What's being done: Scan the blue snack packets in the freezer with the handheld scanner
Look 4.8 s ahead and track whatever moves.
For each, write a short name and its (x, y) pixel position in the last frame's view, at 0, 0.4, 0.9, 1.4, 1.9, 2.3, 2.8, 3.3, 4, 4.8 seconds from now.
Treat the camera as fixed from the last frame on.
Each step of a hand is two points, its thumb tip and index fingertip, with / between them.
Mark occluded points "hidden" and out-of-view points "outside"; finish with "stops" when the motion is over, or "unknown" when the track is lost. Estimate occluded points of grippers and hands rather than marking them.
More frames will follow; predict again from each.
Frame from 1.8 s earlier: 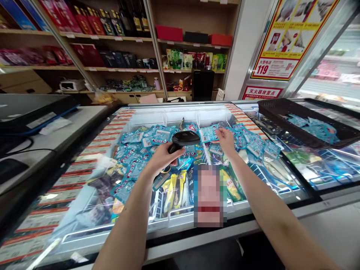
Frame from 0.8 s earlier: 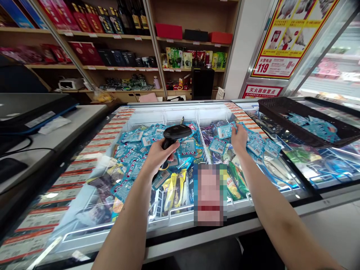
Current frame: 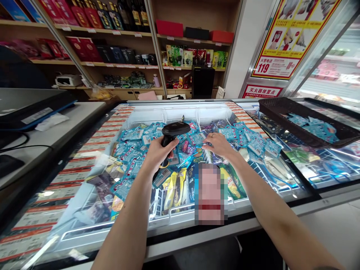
black handheld barcode scanner: (174, 131) (177, 133) (179, 133) (188, 137) (188, 139) (187, 137) (162, 126) (146, 124) (137, 129) (162, 128)
blue snack packet: (198, 140) (200, 140) (211, 142) (213, 131) (213, 132) (214, 131) (223, 132) (218, 134) stops
left hand: (178, 142)/(174, 147) (182, 143)/(176, 148) (183, 143)/(178, 148) (191, 148)/(185, 151) (192, 150)/(186, 152) (190, 148)/(184, 152) (169, 136)/(166, 139) (155, 135)/(152, 138) (145, 136)/(146, 138) (168, 134)/(167, 137)
right hand: (203, 146)/(203, 144) (200, 142)/(202, 140) (211, 133)/(215, 138) (219, 128)/(218, 130) (219, 128)/(218, 130) (220, 128)/(219, 130) (232, 129)/(235, 126) (192, 138)/(192, 130) (168, 142)/(167, 131) (184, 138)/(191, 131)

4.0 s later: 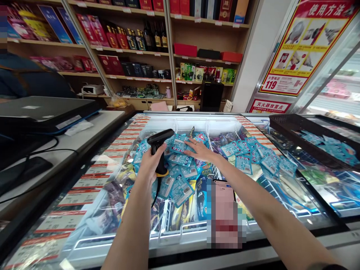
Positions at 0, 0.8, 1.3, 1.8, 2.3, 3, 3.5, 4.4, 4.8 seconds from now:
black handheld barcode scanner: (159, 140) (182, 139) (191, 140) (197, 139) (199, 145) (201, 147) (198, 143) (185, 138) (185, 138)
blue snack packet: hidden (203, 142) (224, 136) (236, 143) (233, 142) (232, 142) (246, 144) stops
left hand: (167, 146)/(165, 147) (188, 146)/(184, 148) (196, 150)/(190, 150) (202, 149)/(196, 151) (203, 154)/(197, 157) (203, 158)/(198, 159) (202, 154)/(195, 157) (191, 147)/(186, 149) (190, 148)/(186, 151)
right hand: (185, 153)/(183, 142) (199, 150)/(205, 143) (227, 136)/(227, 133) (238, 144)/(240, 137) (237, 142)/(239, 141) (238, 142)/(238, 140) (255, 142)/(255, 139) (211, 161)/(208, 151) (212, 157)/(214, 153)

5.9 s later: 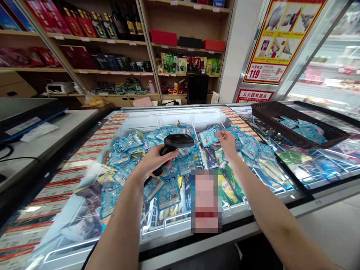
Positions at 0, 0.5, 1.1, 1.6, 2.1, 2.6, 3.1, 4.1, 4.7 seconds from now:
black handheld barcode scanner: (177, 143) (179, 145) (162, 135) (161, 134) (161, 135) (166, 136) (176, 140) (178, 136) (167, 132)
blue snack packet: (210, 136) (213, 135) (227, 134) (227, 135) (231, 134) (231, 134) hidden hidden hidden
blue snack packet: hidden hidden (187, 148) (187, 148) (185, 150) (210, 136) (209, 135) (216, 132) (219, 135)
left hand: (178, 155)/(175, 156) (180, 156)/(176, 160) (169, 144)/(165, 148) (166, 144)/(164, 147) (166, 144)/(164, 148) (170, 145)/(167, 148) (178, 151)/(174, 155) (182, 146)/(176, 150) (172, 142)/(171, 143)
right hand: (216, 132)/(218, 134) (219, 131)/(221, 135) (239, 130)/(241, 128) (222, 134)/(224, 129) (190, 146)/(197, 146) (216, 135)/(220, 135) (216, 134)/(219, 133) (224, 132)/(224, 129) (213, 135)/(211, 130)

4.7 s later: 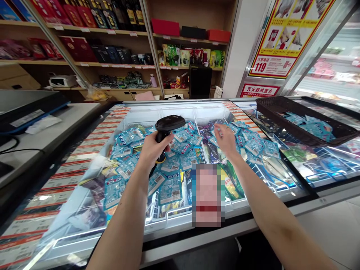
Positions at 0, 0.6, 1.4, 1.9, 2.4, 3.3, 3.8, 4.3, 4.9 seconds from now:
black handheld barcode scanner: (168, 125) (171, 128) (173, 128) (177, 131) (185, 139) (171, 129) (167, 128) (168, 128) (172, 130)
blue snack packet: (195, 140) (197, 141) (210, 133) (212, 125) (212, 126) (237, 129) (242, 138) stops
blue snack packet: hidden hidden hidden hidden hidden (190, 137) (190, 137) (194, 139) (208, 131)
left hand: (174, 136)/(172, 137) (175, 138)/(173, 141) (177, 139)/(174, 142) (180, 142)/(176, 146) (187, 150)/(183, 153) (175, 140)/(172, 143) (172, 138)/(168, 142) (172, 138)/(169, 142) (176, 140)/(172, 144)
right hand: (216, 130)/(213, 125) (197, 145)/(203, 136) (213, 131)/(214, 129) (217, 129)/(220, 125) (218, 129)/(220, 126) (247, 132)/(246, 127) (202, 140)/(198, 131) (202, 140)/(199, 137) (213, 131)/(220, 121)

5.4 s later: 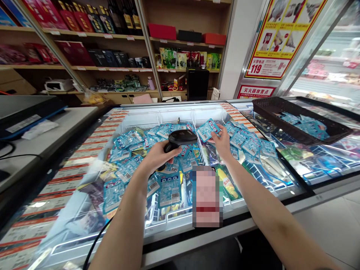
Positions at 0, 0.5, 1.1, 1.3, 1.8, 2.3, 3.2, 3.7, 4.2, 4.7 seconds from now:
black handheld barcode scanner: (181, 139) (182, 141) (174, 135) (171, 133) (164, 131) (170, 133) (179, 138) (182, 140) (179, 138) (171, 133)
blue snack packet: (208, 130) (209, 130) (231, 125) (236, 127) (235, 131) (235, 131) (235, 131) (235, 131) (235, 131) hidden
blue snack packet: hidden hidden hidden hidden (177, 149) (177, 150) (206, 131) (204, 132) (207, 131) (237, 127)
left hand: (182, 151)/(178, 153) (184, 152)/(181, 155) (178, 145)/(173, 149) (175, 144)/(171, 148) (170, 141)/(167, 145) unknown
right hand: (213, 132)/(216, 125) (212, 133)/(216, 126) (236, 126)/(241, 119) (243, 130)/(247, 124) (206, 137)/(205, 135) (185, 157)/(190, 145) (214, 130)/(215, 129) (212, 131)/(213, 129) (217, 129)/(217, 127) (244, 127)/(245, 125)

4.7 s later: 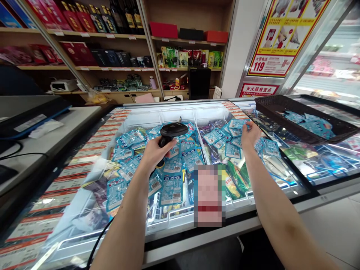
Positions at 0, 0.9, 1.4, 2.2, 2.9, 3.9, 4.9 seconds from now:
black handheld barcode scanner: (172, 132) (170, 131) (169, 131) (172, 132) (180, 138) (166, 130) (168, 131)
blue snack packet: (192, 158) (192, 158) (194, 152) (205, 134) (209, 128) (225, 126) (214, 124)
left hand: (176, 143)/(172, 146) (174, 142)/(170, 147) (173, 141)/(169, 146) (176, 142)/(172, 148) (182, 149)/(178, 152) (171, 140)/(168, 144) (173, 142)/(169, 146)
right hand: (246, 126)/(247, 124) (196, 154)/(195, 145) (195, 153)/(199, 142) (211, 132)/(212, 132) (217, 128)/(218, 128) (232, 126)/(234, 122) (192, 154)/(194, 137)

